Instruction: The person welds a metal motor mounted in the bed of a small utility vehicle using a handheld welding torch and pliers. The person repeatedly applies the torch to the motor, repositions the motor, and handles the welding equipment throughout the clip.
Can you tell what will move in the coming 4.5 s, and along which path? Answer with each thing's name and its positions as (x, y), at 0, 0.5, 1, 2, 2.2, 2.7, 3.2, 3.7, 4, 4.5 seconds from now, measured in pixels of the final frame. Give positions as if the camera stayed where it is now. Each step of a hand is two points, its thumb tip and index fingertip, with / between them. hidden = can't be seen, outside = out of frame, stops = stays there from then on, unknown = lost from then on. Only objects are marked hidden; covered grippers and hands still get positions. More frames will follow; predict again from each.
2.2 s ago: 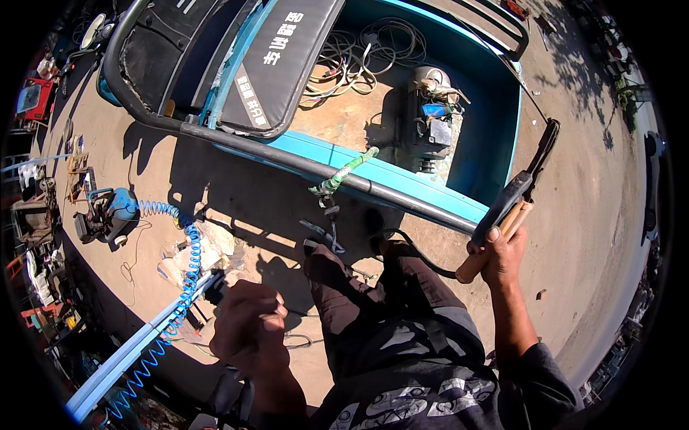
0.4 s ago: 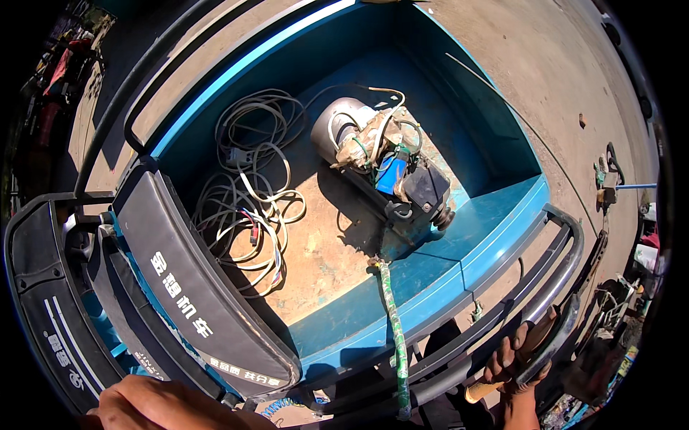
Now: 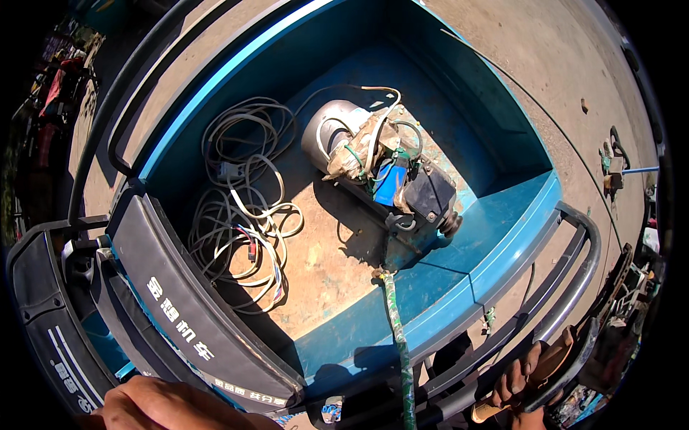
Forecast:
welding electrode holder with rod: hidden hidden hidden hidden hidden hidden (520, 367) (446, 352) (421, 345) (444, 319)

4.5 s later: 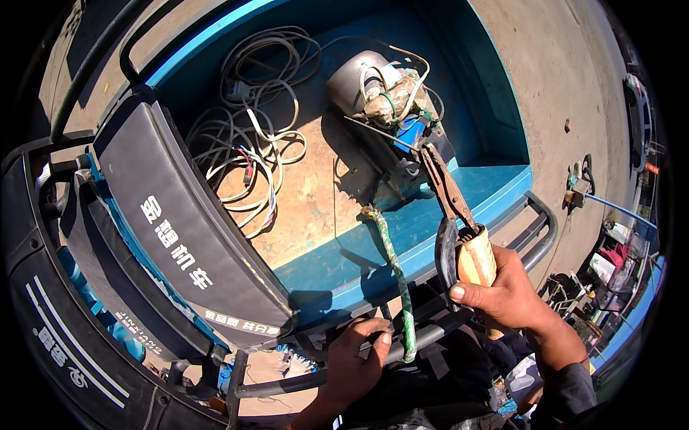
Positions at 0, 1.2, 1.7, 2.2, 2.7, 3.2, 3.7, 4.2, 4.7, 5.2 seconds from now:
welding electrode holder with rod: (463, 242) (566, 300) (630, 236) (640, 182) (624, 70) hidden hidden outside outside hidden
black welding cable: hidden (506, 358) (582, 276) (610, 217) (598, 100) (569, 25) outside outside outside outside
left hand: (383, 335)/(383, 324) (393, 366)/(389, 363) (515, 326)/(519, 322) (561, 252)/(559, 246) (576, 157)/(571, 151) (566, 85)/(560, 83) (535, 67)/(530, 69) (561, 53)/(560, 58) (582, 65)/(581, 67) (529, 4)/(525, 8)
right hand: (451, 295)/(457, 273) (552, 347)/(550, 304) (632, 260)/(616, 240) (642, 194)/(629, 179) (623, 86)/(620, 78) unknown

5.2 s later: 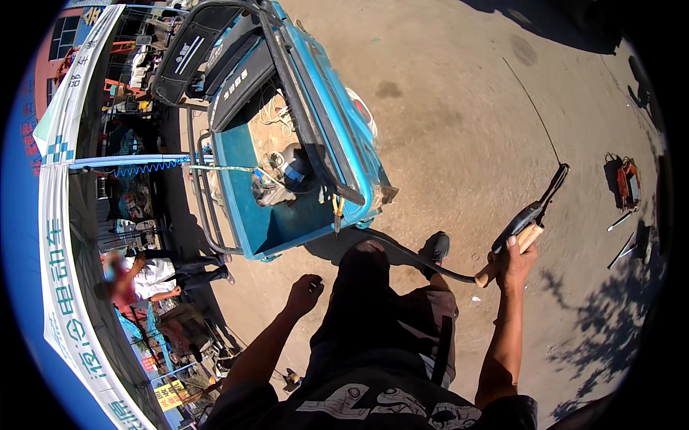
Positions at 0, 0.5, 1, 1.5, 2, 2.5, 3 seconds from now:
welding electrode holder with rod: (523, 228) (479, 271) (312, 178) (256, 109) (273, 114) (284, 116) (283, 122)
black welding cable: (425, 261) (340, 269) (289, 300) (269, 245) (272, 226) (278, 200) (272, 211)
left hand: (322, 289)/(320, 281) (382, 312)/(381, 300) (308, 293)/(300, 307) (298, 252)/(297, 267) (301, 254)/(296, 262) (309, 227)/(303, 236) (316, 197)/(315, 207)
right hand: (508, 234)/(508, 239) (459, 307)/(457, 277) (297, 211)/(317, 220) (245, 126)/(271, 131) (267, 126)/(278, 127) (278, 128)/(286, 126) (276, 132)/(289, 121)

